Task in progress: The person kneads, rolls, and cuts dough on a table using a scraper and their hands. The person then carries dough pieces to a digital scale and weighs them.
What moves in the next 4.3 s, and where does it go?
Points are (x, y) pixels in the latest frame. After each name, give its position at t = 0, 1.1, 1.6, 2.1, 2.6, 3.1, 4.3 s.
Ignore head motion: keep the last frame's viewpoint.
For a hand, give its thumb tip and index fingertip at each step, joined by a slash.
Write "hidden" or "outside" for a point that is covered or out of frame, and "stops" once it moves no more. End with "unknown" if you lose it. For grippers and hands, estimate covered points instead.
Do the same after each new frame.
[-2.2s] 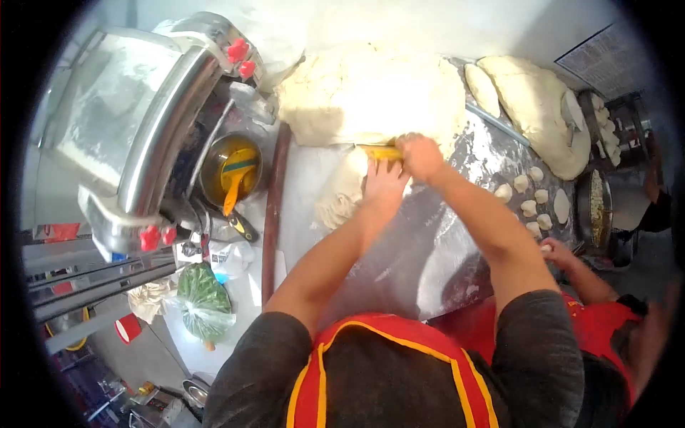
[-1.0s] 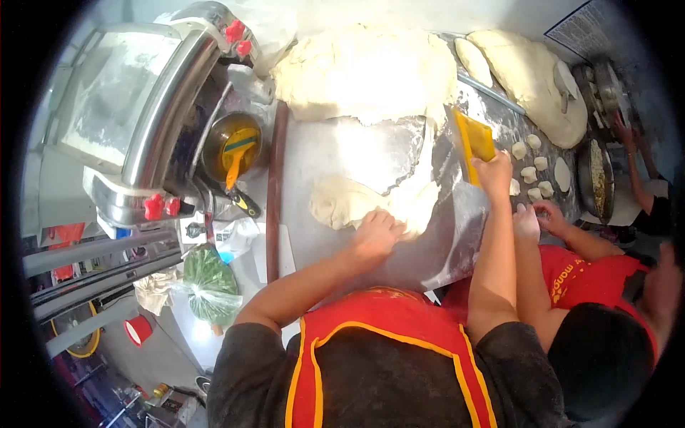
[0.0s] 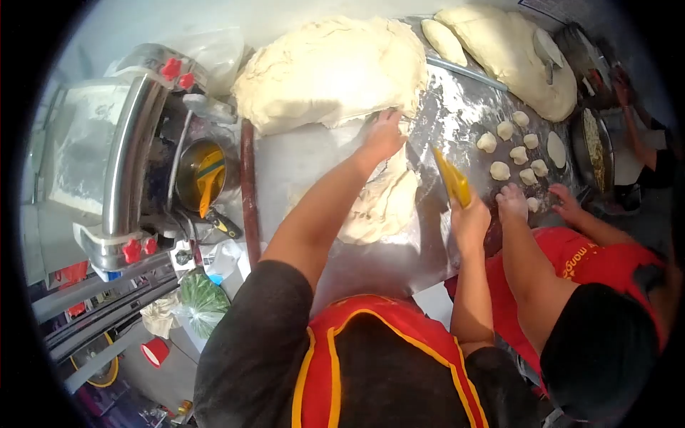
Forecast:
yellow dough scraper: (452, 177) (358, 134) (367, 148) stops
long dough log: (383, 203) (360, 218) (341, 234) (348, 231) (339, 272) (349, 223) (364, 251)
left hand: (405, 131)/(399, 111) (318, 234)/(319, 205) (318, 233)/(305, 214) (329, 239)/(318, 222) (324, 278)/(313, 262) (303, 219)/(298, 214) (348, 275)/(340, 252)
right hand: (457, 199)/(461, 190) (382, 150)/(377, 131) (354, 207)/(348, 190) (365, 212)/(368, 198) (353, 267)/(352, 247) (315, 212)/(323, 203) (402, 246)/(403, 232)

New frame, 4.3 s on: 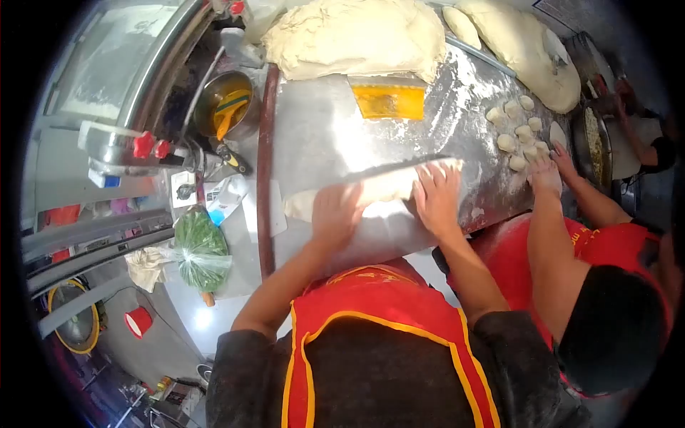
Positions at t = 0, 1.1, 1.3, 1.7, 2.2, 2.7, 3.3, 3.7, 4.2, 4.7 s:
long dough log: (381, 187) (374, 169) (368, 150) (372, 195) (378, 164) (362, 160) (367, 187) (368, 176) (360, 184) (326, 201)
left hand: (361, 213)/(357, 187) (343, 172)/(333, 162) (329, 139)/(321, 142) (328, 217)/(317, 200) (322, 162)/(322, 157) (318, 164)/(310, 141) (340, 214)/(337, 194) (338, 182)/(321, 158) (337, 224)/(329, 198) (327, 251)/(304, 217)
right hand: (419, 186)/(421, 172) (384, 153)/(392, 141) (380, 125)/(390, 123) (378, 214)/(380, 193) (334, 156)/(331, 145) (324, 162)/(324, 138) (345, 214)/(343, 193) (361, 145)/(367, 119) (412, 156)/(409, 128) (398, 113)/(390, 89)

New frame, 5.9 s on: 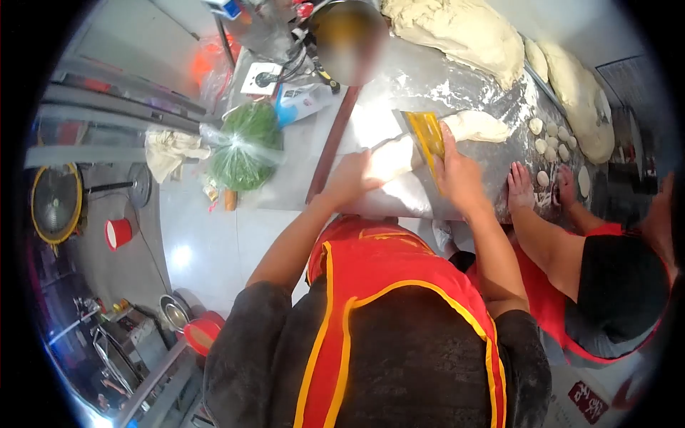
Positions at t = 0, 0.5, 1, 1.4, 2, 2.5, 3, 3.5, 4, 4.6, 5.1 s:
yellow dough scraper: (425, 137) (396, 177) (370, 163) (414, 163) (393, 146) (442, 153) (419, 133) (466, 136) (441, 116) (480, 126) (468, 113)
long dough log: (409, 150) (427, 147) (430, 141) (497, 124) stops
square dough piece: hidden hidden hidden (383, 165) (385, 152) (409, 193) (405, 187) stops
square dough piece: hidden hidden hidden hidden hidden (407, 148) (404, 138) (378, 116) stops
square dough piece: hidden hidden hidden hidden hidden hidden hidden (434, 135) (427, 126) (439, 162) (439, 162)
square dough piece: hidden hidden hidden hidden hidden hidden hidden hidden hidden (415, 120) (416, 103)
square dough piece: hidden hidden hidden hidden hidden hidden hidden hidden hidden (452, 131) (447, 116)
left hand: (377, 182)/(370, 154) (375, 188)/(354, 159) (370, 181)/(356, 165) (357, 189)/(344, 171) (391, 163)/(381, 142) (407, 187)/(399, 164) (413, 152)/(404, 127) (390, 118)/(382, 99) (432, 141)/(428, 118) (449, 142)/(440, 119) (443, 126)/(441, 103)
right hand: (439, 161)/(447, 123) (418, 203)/(411, 152) (386, 184)/(376, 144) (429, 181)/(434, 134) (404, 168)/(404, 127) (458, 169)/(461, 129) (432, 157)/(432, 118) (477, 153)/(486, 113) (452, 140)/(455, 105) (492, 146)/(491, 109) (478, 140)/(490, 110)

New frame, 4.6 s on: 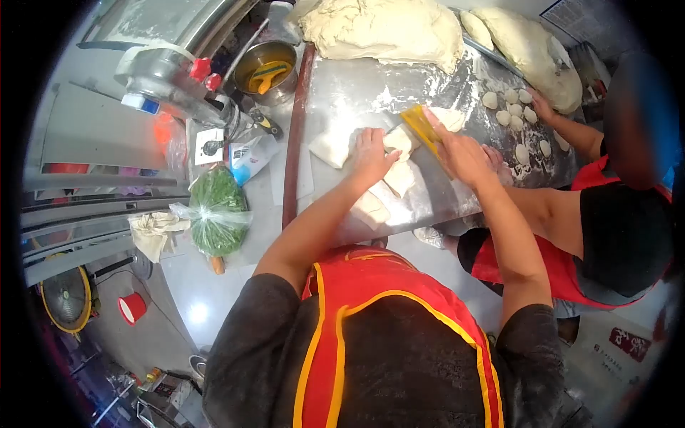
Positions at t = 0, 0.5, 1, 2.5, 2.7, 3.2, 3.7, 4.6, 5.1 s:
yellow dough scraper: (422, 131) (409, 120) (441, 113) (453, 106) (445, 104) (473, 141) (461, 200) (479, 321) (464, 366)
long dough log: (448, 119) (448, 119) (430, 120) (440, 121) (438, 121) (450, 113) stops
square dough piece: (370, 209) (370, 209) (370, 209) (370, 209) (370, 209) (370, 209) (378, 211) (466, 271) (495, 333)
square dough piece: (361, 141) (361, 120) (361, 120) (361, 120) (361, 120) (361, 120) (361, 120) (361, 120) hidden
square dough piece: (400, 141) (392, 127) hidden (405, 137) stops
left hand: (399, 154)/(384, 133) (391, 138)/(382, 115) (422, 139)/(410, 105) (437, 127)/(430, 100) (436, 125)/(428, 102) (387, 96)/(372, 81) (389, 225)/(374, 190) (488, 263)/(479, 276) (516, 327)/(501, 342)
right hand: (442, 146)/(428, 109) (428, 143)/(430, 109) (454, 131)/(454, 94) (466, 126)/(468, 94) (453, 122)/(459, 93) (478, 154)/(499, 128) (468, 212)/(489, 185) (462, 335)/(489, 322) (450, 372)/(472, 366)

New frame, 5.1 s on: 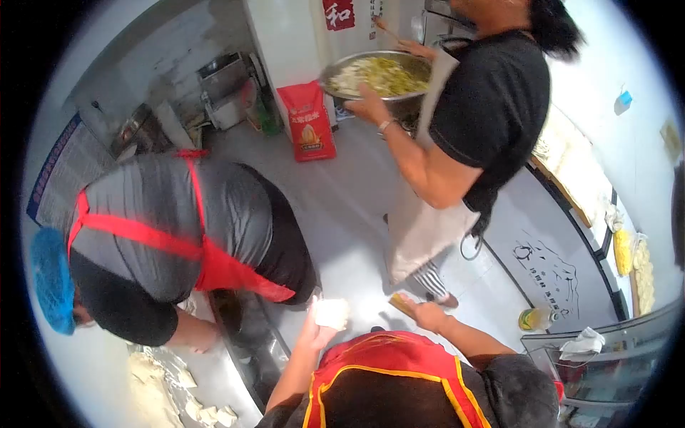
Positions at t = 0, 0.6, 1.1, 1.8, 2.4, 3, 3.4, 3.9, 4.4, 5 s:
yellow dough scraper: (404, 305) (456, 266) (460, 217) (456, 169) (438, 150) (448, 164) (447, 153) (457, 72) (456, 33) (446, 26)
square dough piece: (331, 312) (367, 208) (388, 119) (444, 39) (459, 40) (458, 39) (457, 38) (459, 41) (457, 38) (448, 34)
left hand: (310, 296)/(338, 300) (357, 188)/(375, 195) (381, 105)/(395, 113) (446, 36)/(443, 38) (459, 39)/(462, 41) (451, 33)/(449, 34) (453, 36)/(451, 36) (458, 43)/(459, 41) (456, 40)/(455, 38) (450, 39)/(449, 38)
right hand: (417, 318)/(401, 293) (457, 265)/(462, 245) (462, 217)/(469, 203) (454, 169)/(468, 170) (434, 149)/(449, 154) (438, 164)/(453, 165) (440, 153)/(455, 155) (457, 74)/(465, 70) (460, 38)/(461, 28) (452, 30)/(448, 25)

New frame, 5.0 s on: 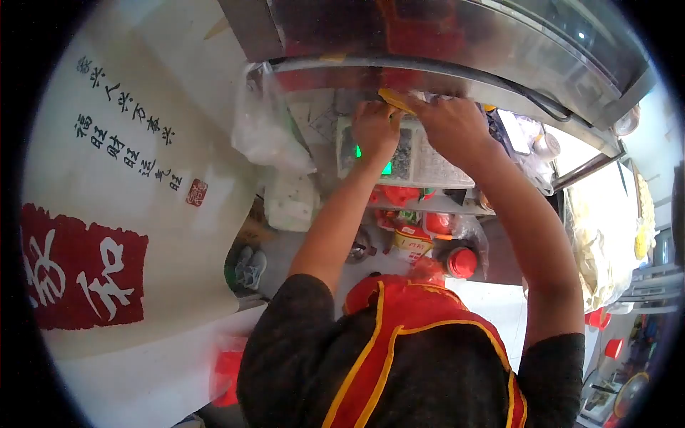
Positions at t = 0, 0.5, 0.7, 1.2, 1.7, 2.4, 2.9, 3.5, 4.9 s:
yellow dough scraper: (397, 101) (485, 176) (502, 224) (514, 262) (537, 306) outside outside hidden hidden
square dough piece: (398, 110) (405, 101) (405, 101) (409, 102) (427, 93) (548, 383) (553, 424) outside outside
left hand: (399, 114)/(394, 110) (350, 120)/(350, 124) (344, 97)/(350, 104) (395, 76)/(389, 63) (450, 100)/(440, 83) (550, 372)/(547, 382) (559, 419)/(552, 427) outside outside
right hand: (437, 117)/(403, 90) (516, 194)/(498, 151) (521, 237)/(519, 200) (524, 269)/(537, 238) (530, 321)/(551, 299) outside outside unknown

